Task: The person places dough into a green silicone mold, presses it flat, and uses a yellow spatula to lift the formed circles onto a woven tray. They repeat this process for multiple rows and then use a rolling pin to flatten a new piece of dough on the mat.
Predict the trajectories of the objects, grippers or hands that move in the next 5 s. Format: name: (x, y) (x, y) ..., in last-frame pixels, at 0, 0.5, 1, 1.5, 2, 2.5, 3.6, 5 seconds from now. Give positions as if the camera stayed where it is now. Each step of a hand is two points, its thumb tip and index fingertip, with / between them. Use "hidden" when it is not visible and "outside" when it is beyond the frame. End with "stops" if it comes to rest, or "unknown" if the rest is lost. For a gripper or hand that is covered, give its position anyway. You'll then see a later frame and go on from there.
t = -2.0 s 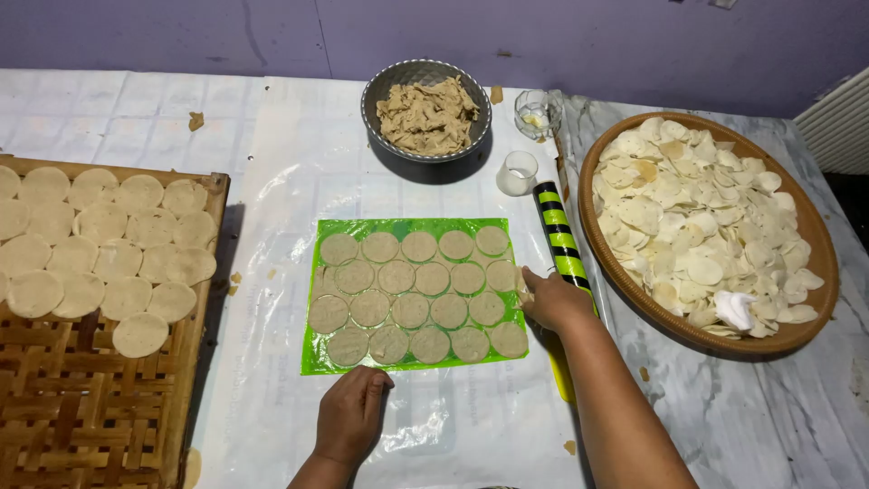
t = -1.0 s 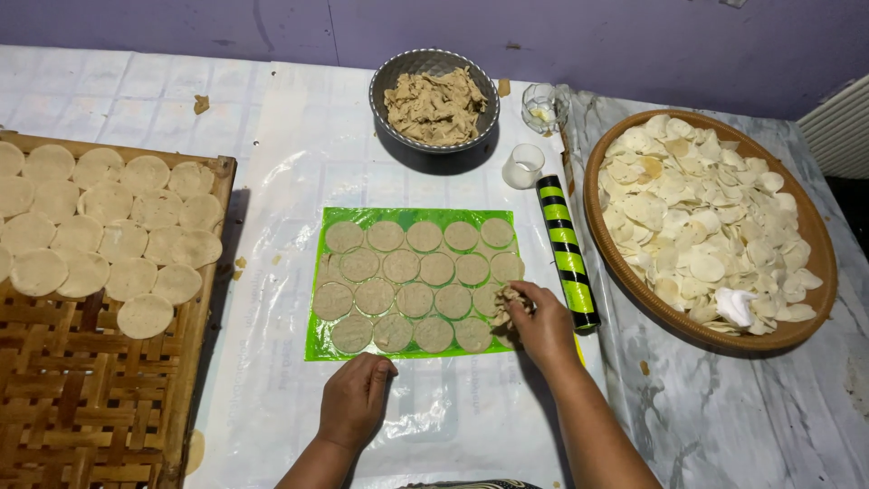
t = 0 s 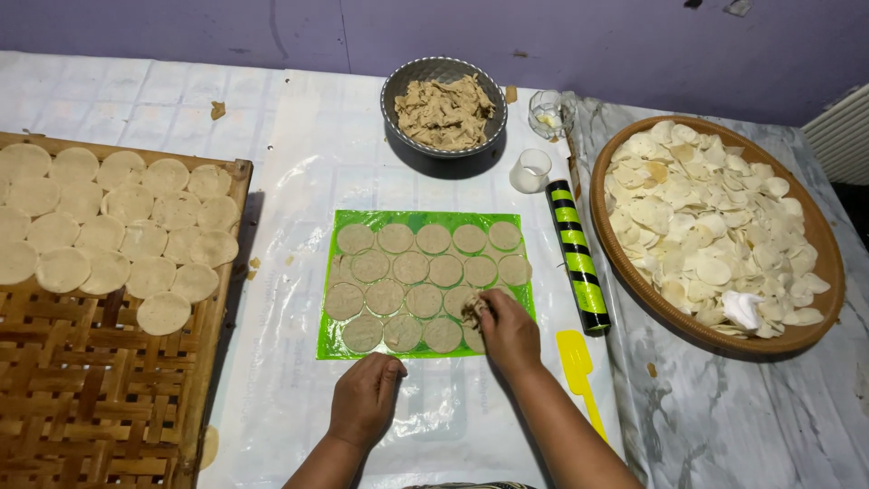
clump of dough scraps: (474, 311) (522, 308) (492, 325) (503, 327) (507, 329) (519, 328) (523, 271) (469, 249)
round dough disc: (518, 332) (507, 328) (459, 350) (366, 346) (98, 296) (103, 314) stops
left hand: (395, 365)/(400, 377) (417, 342)/(438, 339) (442, 348)/(443, 349) (353, 343)/(355, 338) (89, 287)/(84, 280) (65, 316)/(70, 306) (355, 358)/(350, 335) (353, 356)/(347, 334)
right hand: (484, 313)/(485, 297) (529, 313)/(511, 297) (493, 334)/(489, 305) (512, 329)/(509, 310) (516, 331)/(512, 314) (531, 332)/(523, 311) (523, 265)/(522, 262) (467, 249)/(470, 240)

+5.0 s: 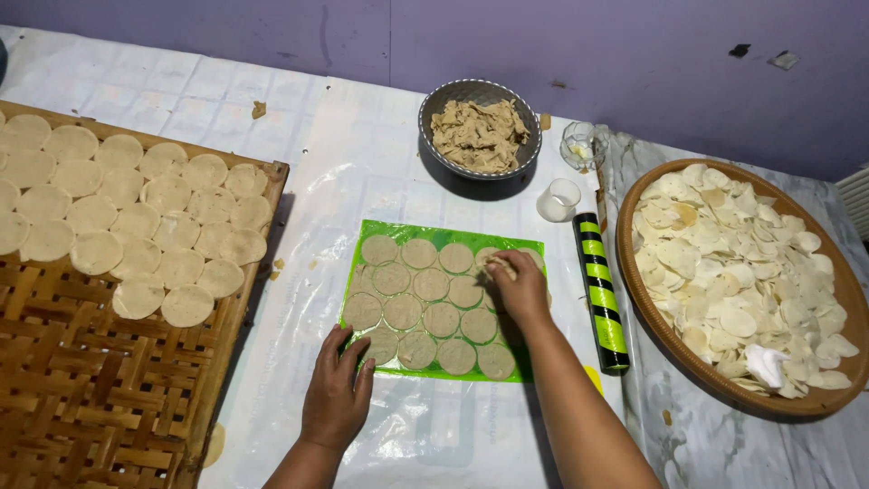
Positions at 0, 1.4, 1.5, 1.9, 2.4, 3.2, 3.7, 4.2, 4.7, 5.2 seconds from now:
clump of dough scraps: (494, 269) (542, 305) (545, 317) (521, 325) (520, 300) (498, 309) (489, 301) (458, 297) (457, 277) (455, 244)
right hand: (492, 268)/(496, 260) (547, 297)/(543, 298) (534, 315)/(536, 314) (521, 318)/(518, 322) (520, 292)/(518, 298) (490, 310)/(488, 301) (482, 302)/(481, 302) (455, 298)/(461, 298) (461, 276)/(461, 278) (454, 239)/(453, 242)

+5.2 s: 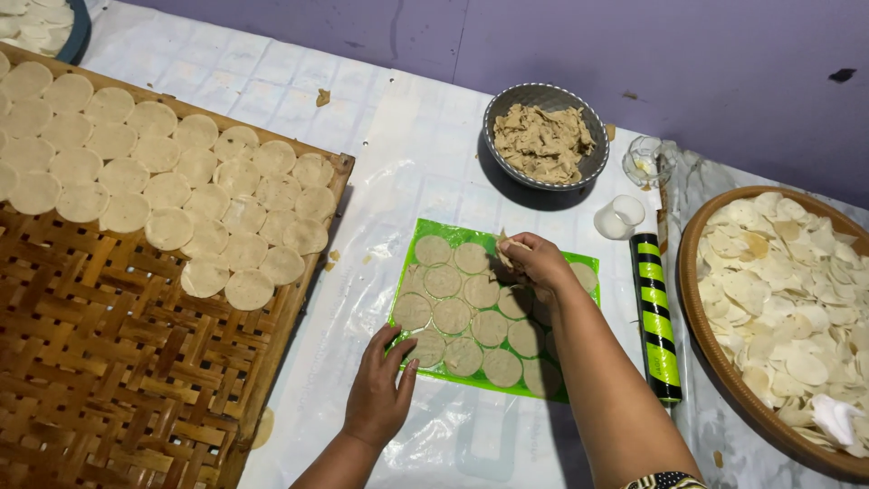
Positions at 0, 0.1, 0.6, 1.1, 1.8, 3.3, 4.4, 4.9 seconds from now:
clump of dough scraps: (506, 251) (511, 251) (498, 257) (506, 258) (453, 258) (496, 407) (510, 358) (404, 371)
right hand: (506, 246)/(504, 248) (509, 251)/(510, 243) (495, 259)/(494, 250) (504, 250)/(508, 245) (452, 265)/(459, 258) (498, 413)/(489, 403) (500, 358)/(511, 354) (473, 327)/(469, 323)

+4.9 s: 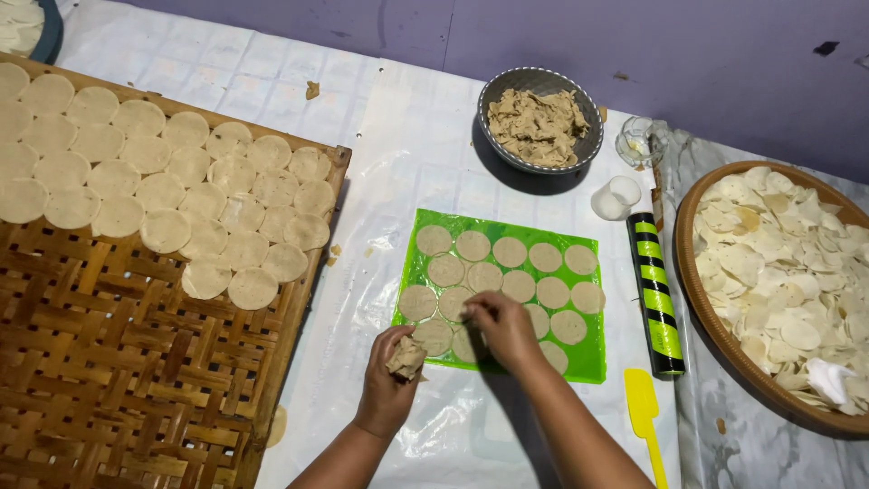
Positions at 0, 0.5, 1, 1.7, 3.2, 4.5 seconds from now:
clump of dough scraps: (406, 357) (406, 357) (404, 360) (405, 358) (414, 375) (486, 365)
left hand: (422, 363)/(413, 330) (426, 361)/(412, 330) (425, 362)/(411, 332) (427, 362)/(411, 332) (432, 371)/(433, 362) (473, 370)/(470, 328)
right hand: (472, 310)/(468, 306) (466, 268)/(469, 266) (499, 285)/(498, 291) (459, 317)/(464, 316) (511, 303)/(516, 306) (471, 365)/(472, 350)

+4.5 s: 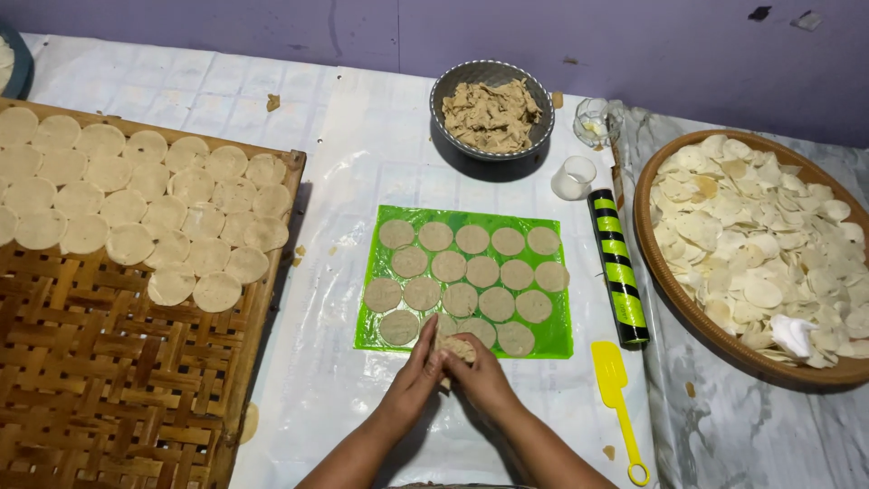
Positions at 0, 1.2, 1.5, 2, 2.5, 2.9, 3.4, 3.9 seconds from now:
clump of dough scraps: (456, 353) (473, 331) (516, 292) (577, 253) stops
yellow spatula: (615, 393) (615, 393) (615, 393) (615, 393) (596, 384) (580, 324) (577, 308) (563, 301)
left hand: (439, 357)/(438, 318) (455, 328)/(459, 327) (452, 332)/(461, 306) (451, 356)/(441, 315) (448, 352)/(440, 316) (448, 348)/(440, 315) (447, 348)/(441, 316) (424, 318)/(427, 299)
right hand: (445, 355)/(446, 341) (487, 325)/(477, 318) (507, 304)/(512, 282) (601, 279)/(605, 278) (602, 416)/(597, 378) (588, 351)/(573, 324) (585, 332)/(571, 312) (572, 340)/(554, 298)

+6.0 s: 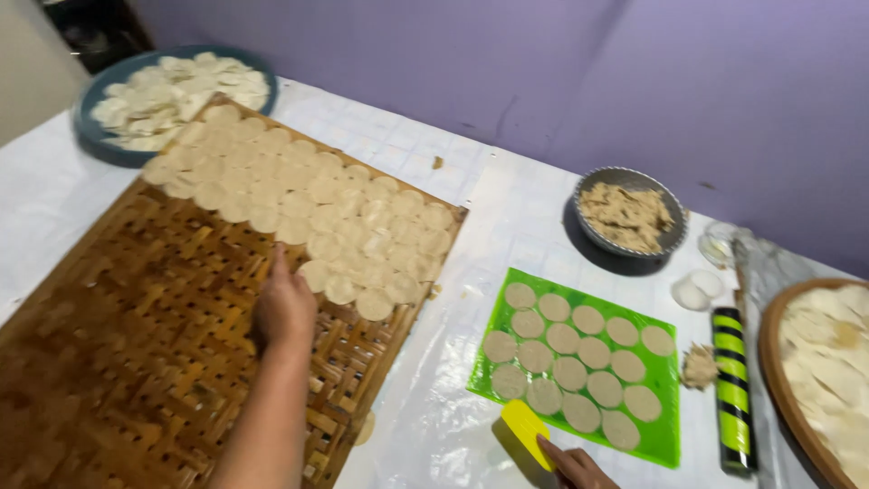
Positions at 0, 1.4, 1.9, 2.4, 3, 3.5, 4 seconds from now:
round dough disc: (657, 341) (657, 341) (640, 314) (472, 356) (344, 297) (297, 246) (283, 253)
yellow spatula: (534, 440) (661, 364) (658, 346) (506, 379) (504, 371) (518, 387) (534, 406)
left hand: (298, 278)/(279, 248) (466, 406)/(475, 389) (460, 388)/(466, 377) (457, 350)/(461, 345) (338, 299)/(340, 286) (277, 248)/(261, 222) (264, 256)/(245, 232)
right hand: (558, 474)/(542, 442) (668, 383)/(660, 386) (658, 383)/(653, 349) (537, 414)/(509, 381) (524, 405)/(507, 377) unknown

